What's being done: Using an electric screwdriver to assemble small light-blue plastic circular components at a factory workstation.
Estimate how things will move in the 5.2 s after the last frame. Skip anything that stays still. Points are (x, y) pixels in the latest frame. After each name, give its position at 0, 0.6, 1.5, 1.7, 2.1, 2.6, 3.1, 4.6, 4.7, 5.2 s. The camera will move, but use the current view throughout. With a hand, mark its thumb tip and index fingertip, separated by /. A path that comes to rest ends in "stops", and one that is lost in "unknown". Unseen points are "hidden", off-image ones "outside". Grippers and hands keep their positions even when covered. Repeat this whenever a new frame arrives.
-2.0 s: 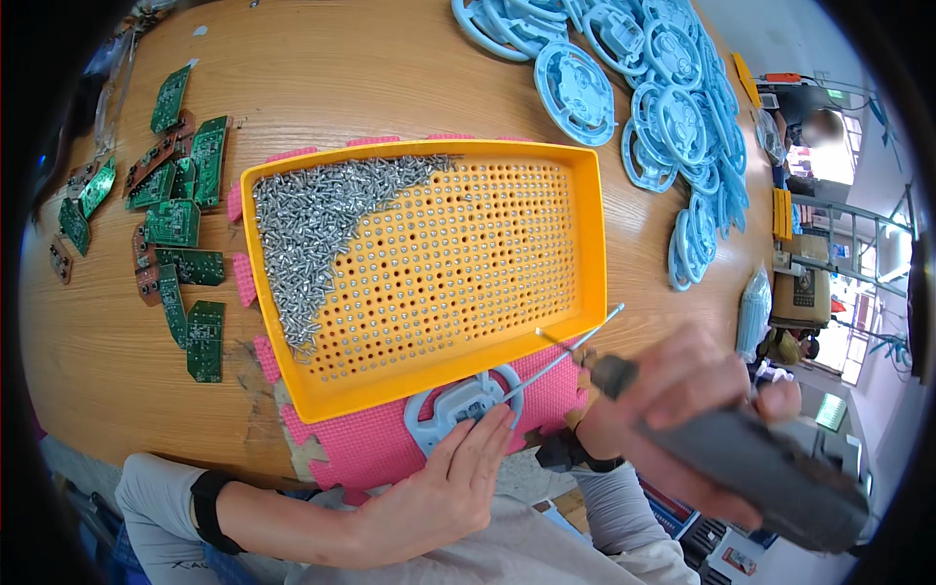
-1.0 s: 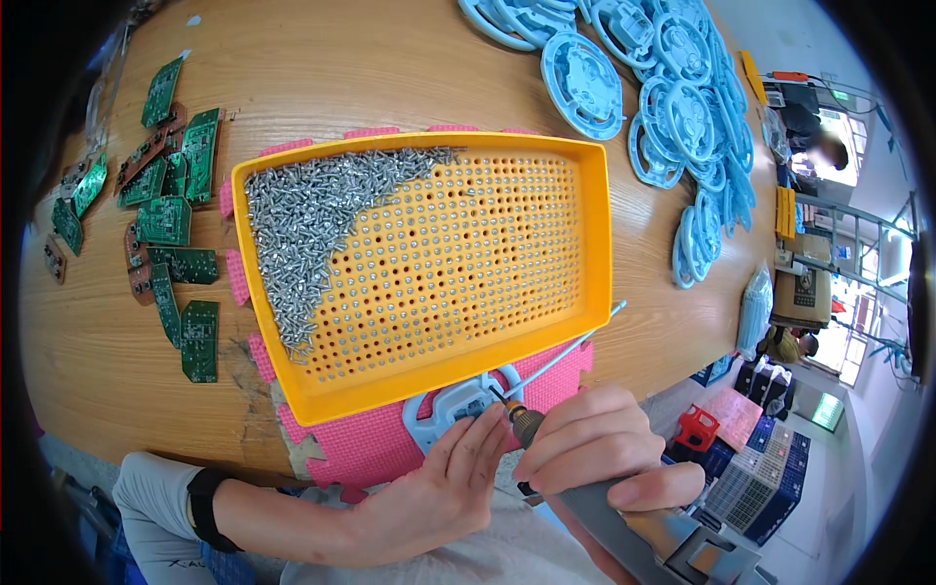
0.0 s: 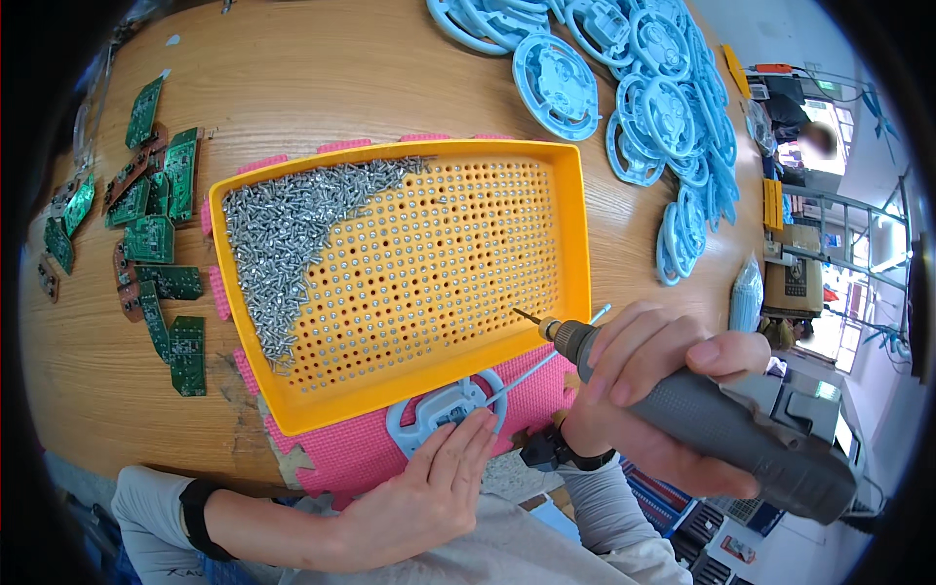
grey electric screwdriver: (702, 417) (691, 413) (611, 540) (612, 537) (659, 522) (702, 421) (690, 423) (532, 576) (542, 569) (666, 491)
right hand: (739, 523)/(714, 350) (692, 524)/(665, 343) (588, 552)/(604, 526) (569, 550)/(586, 521) (621, 551)/(622, 521) (704, 518)/(699, 352) (672, 521)/(681, 343) (456, 565)/(473, 528) (462, 556)/(477, 525) outside/(680, 460)

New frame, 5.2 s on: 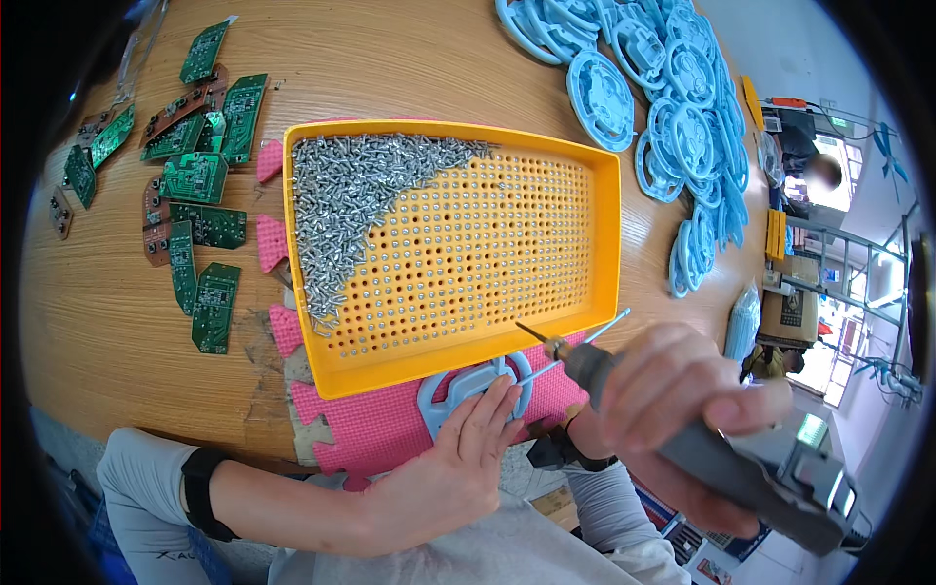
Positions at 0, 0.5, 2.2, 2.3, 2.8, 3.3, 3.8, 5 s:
grey electric screwdriver: (709, 446) (682, 449) (635, 548) (665, 547) (706, 421) (704, 426) (727, 529) (580, 562)
left hand: (468, 464)/(500, 415) (469, 465)/(502, 414) (469, 473)/(507, 422) (468, 471)/(503, 421) (462, 471)/(494, 420) (466, 472)/(498, 418) (454, 452)/(517, 413) (459, 452)/(526, 410)
right hand: (724, 554)/(726, 409) (657, 550)/(660, 369) outside/(604, 570) outside/(645, 565) (702, 524)/(695, 360) (694, 529)/(677, 342) outside/(756, 529) outside/(552, 550)

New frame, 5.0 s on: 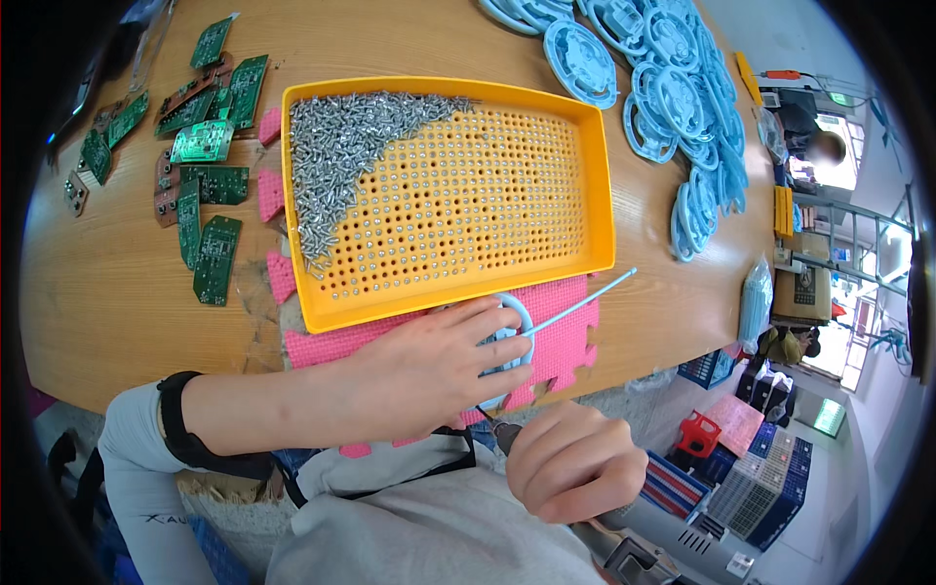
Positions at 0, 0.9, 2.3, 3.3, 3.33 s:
grey electric screwdriver: (585, 519) (712, 307) (706, 406) (655, 352) (653, 341)
light-blue round plastic component with thin rod: (483, 354) (484, 355) (466, 344) (279, 526) (258, 525)
left hand: (459, 417)/(526, 368) (453, 417)/(521, 371) (490, 404)/(521, 349) (312, 550)/(329, 500) (280, 560)/(283, 512)
right hand: (585, 562)/(552, 504) (739, 442)/(687, 238) (700, 500)/(681, 372) (614, 424)/(619, 265) (608, 427)/(609, 255)

